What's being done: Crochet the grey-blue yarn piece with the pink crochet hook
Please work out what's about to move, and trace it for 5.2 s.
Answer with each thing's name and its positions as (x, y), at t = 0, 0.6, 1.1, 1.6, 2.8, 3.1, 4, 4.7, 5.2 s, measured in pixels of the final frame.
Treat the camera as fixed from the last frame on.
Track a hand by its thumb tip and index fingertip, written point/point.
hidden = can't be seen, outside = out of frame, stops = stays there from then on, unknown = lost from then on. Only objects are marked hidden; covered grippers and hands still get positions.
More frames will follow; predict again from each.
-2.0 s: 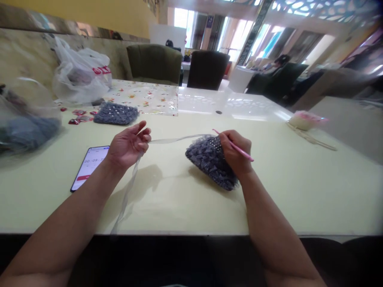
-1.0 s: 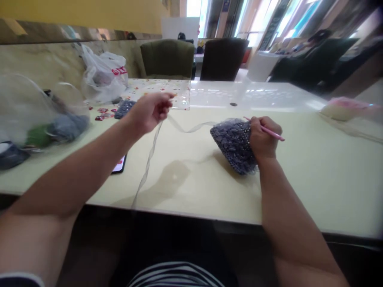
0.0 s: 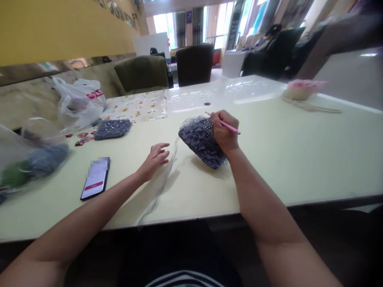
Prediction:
grey-blue crocheted piece: (202, 142) (192, 156) (180, 167) (176, 170) (176, 170) (173, 169) (170, 171) (176, 173) (171, 173)
pink crochet hook: (224, 124) (206, 133) (194, 146) (189, 154) (190, 157) (180, 164) (189, 154) (188, 156) (181, 166)
grey ribbon yarn strand: (166, 174) (152, 165) (148, 194) (144, 197) (146, 194) (147, 195) (142, 198) (145, 197) (145, 199)
left hand: (168, 150)/(170, 145) (152, 124)/(156, 118) (165, 138)/(173, 136) (170, 150)/(174, 139) (168, 152)/(170, 140) (169, 150)/(169, 140) (164, 151)/(169, 139) (169, 150)/(166, 133) (169, 153)/(173, 138)
right hand: (213, 112)/(215, 124) (191, 127)/(194, 136) (178, 140)/(180, 146) (174, 147)/(173, 147) (173, 154)/(174, 158) (169, 153)/(175, 158) (174, 149)/(175, 156) (170, 151)/(175, 155) (166, 156)/(173, 158)

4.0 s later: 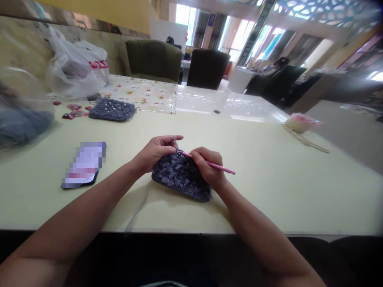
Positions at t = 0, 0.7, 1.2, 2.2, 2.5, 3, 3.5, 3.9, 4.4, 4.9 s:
grey-blue crocheted piece: (181, 176) (186, 179) (181, 178) (185, 185) (183, 181) (183, 181) (183, 175) (180, 175) (179, 179) (178, 182)
pink crochet hook: (208, 163) (205, 164) (195, 173) (205, 164) (211, 164) (208, 164) (192, 175) (201, 170) (199, 172) (204, 168)
left hand: (178, 152)/(184, 140) (186, 153)/(181, 132) (186, 156)/(187, 140) (184, 159)/(190, 143) (179, 156)/(186, 142) (179, 154)/(183, 141) (184, 154)/(185, 142) (175, 153)/(182, 139) (175, 152)/(178, 134) (174, 153)/(177, 133)
right hand: (193, 154)/(190, 161) (187, 154)/(189, 159) (182, 159)/(186, 161) (187, 158)/(186, 156) (192, 156)/(186, 157) (190, 159)/(185, 161) (182, 156)/(187, 162) (183, 163)/(182, 160) (184, 161)/(183, 164) (185, 159)/(185, 163)

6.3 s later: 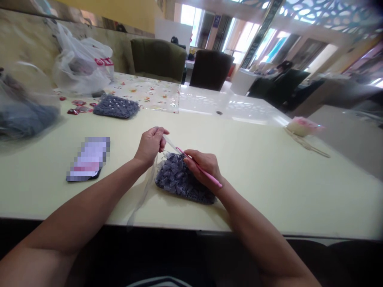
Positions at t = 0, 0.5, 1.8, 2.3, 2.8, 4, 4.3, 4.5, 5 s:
grey-blue crocheted piece: (183, 178) (197, 168) (186, 174) (187, 179) (187, 179) (181, 173) (183, 176) (187, 181) (186, 176)
pink crochet hook: (200, 168) (212, 156) (207, 165) (206, 164) (210, 161) (202, 168) (207, 166) (206, 167) (196, 166)
grey ribbon yarn strand: (148, 180) (144, 175) (145, 193) (145, 197) (144, 198) (141, 197) (141, 198) (143, 199) (149, 197)
left hand: (165, 128)/(168, 134) (156, 119)/(160, 128) (185, 151)/(190, 141) (186, 153)/(193, 146) (182, 156)/(187, 142) (180, 151)/(186, 139) (179, 152)/(186, 140) (185, 155)/(191, 142) (190, 154)/(185, 133)
right hand: (185, 159)/(182, 155) (199, 147)/(197, 147) (192, 154)/(188, 150) (191, 154)/(186, 151) (192, 156)/(186, 158) (187, 158)/(187, 158) (193, 156)/(190, 162) (190, 155)/(191, 160) (186, 153)/(191, 159)

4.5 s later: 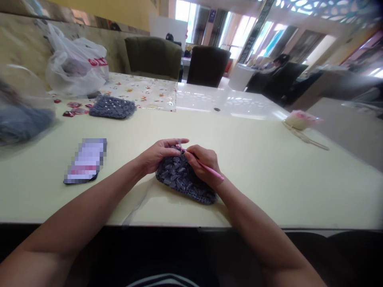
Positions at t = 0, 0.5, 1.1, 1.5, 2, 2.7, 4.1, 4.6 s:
grey-blue crocheted piece: (184, 179) (184, 174) (175, 171) (183, 181) (185, 179) (185, 175) (188, 177) (185, 175)
pink crochet hook: (203, 164) (193, 164) (201, 166) (204, 162) (205, 162) (203, 163) (204, 163) (193, 163)
grey ribbon yarn strand: (141, 199) (148, 196) (141, 199) (145, 199) (146, 197) (146, 194) (148, 194) (150, 198)
left hand: (182, 153)/(188, 140) (186, 152)/(182, 131) (173, 150)/(184, 134) (182, 157)/(190, 144) (182, 151)/(190, 144) (179, 151)/(182, 139) (183, 153)/(189, 139) (188, 152)/(186, 138)

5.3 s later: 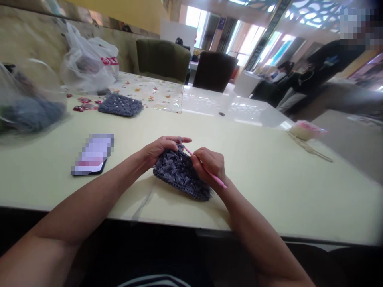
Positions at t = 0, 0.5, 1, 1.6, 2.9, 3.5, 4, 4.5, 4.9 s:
grey-blue crocheted piece: (181, 172) (193, 182) (190, 177) (188, 172) (187, 169) (192, 173) (192, 172) (192, 173) (184, 169)
pink crochet hook: (205, 167) (205, 161) (214, 161) (205, 166) (212, 165) (205, 164) (201, 164) (201, 166) (208, 166)
grey ribbon yarn strand: (147, 196) (152, 197) (151, 192) (149, 187) (150, 190) (155, 190) (155, 193) (155, 194) (149, 190)
left hand: (178, 150)/(190, 141) (192, 157)/(195, 153) (184, 152)/(193, 144) (183, 151)/(189, 137) (181, 149)/(189, 137) (191, 155)/(195, 139) (195, 153)/(190, 135) (195, 155)/(197, 141) (180, 148)/(190, 137)
right hand: (194, 158)/(194, 164) (190, 155)/(189, 151) (196, 153)/(190, 153) (190, 156)/(189, 158) (195, 155)/(190, 156) (190, 154)/(194, 158) stops

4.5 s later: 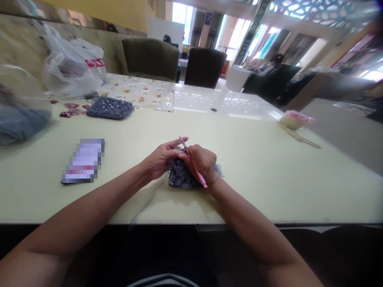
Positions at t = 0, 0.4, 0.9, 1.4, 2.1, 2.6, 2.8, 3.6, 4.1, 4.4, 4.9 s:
grey-blue crocheted piece: (186, 171) (177, 168) (183, 173) (184, 172) (184, 176) (185, 174) (185, 174) (185, 175) (188, 174) (187, 170) (192, 167)
pink crochet hook: (194, 163) (201, 162) (204, 159) (208, 154) (206, 149) (209, 151) (209, 151) (203, 156) (204, 157) (207, 154) (214, 148)
grey ribbon yarn strand: (150, 195) (144, 192) (146, 193) (147, 193) (146, 194) (147, 195) (147, 196) (147, 193) (148, 186) (151, 189) (151, 180)
left hand: (186, 153)/(189, 139) (172, 147)/(181, 135) (178, 151)/(185, 141) (176, 150)/(184, 141) (179, 151)/(182, 149) (181, 146)/(185, 145) (180, 144)/(183, 145) (184, 147)/(185, 148) (178, 139)/(184, 150) (179, 141)/(187, 138) (164, 131)/(171, 132)
right hand: (181, 154)/(187, 157) (187, 152)/(188, 158) (187, 151)/(189, 155) (192, 146)/(192, 155) (193, 143)/(193, 152) (194, 142)/(193, 152) (194, 142)/(193, 153) (185, 149)/(188, 154) (189, 147)/(185, 150) (192, 144)/(189, 147) (200, 138)/(197, 143)

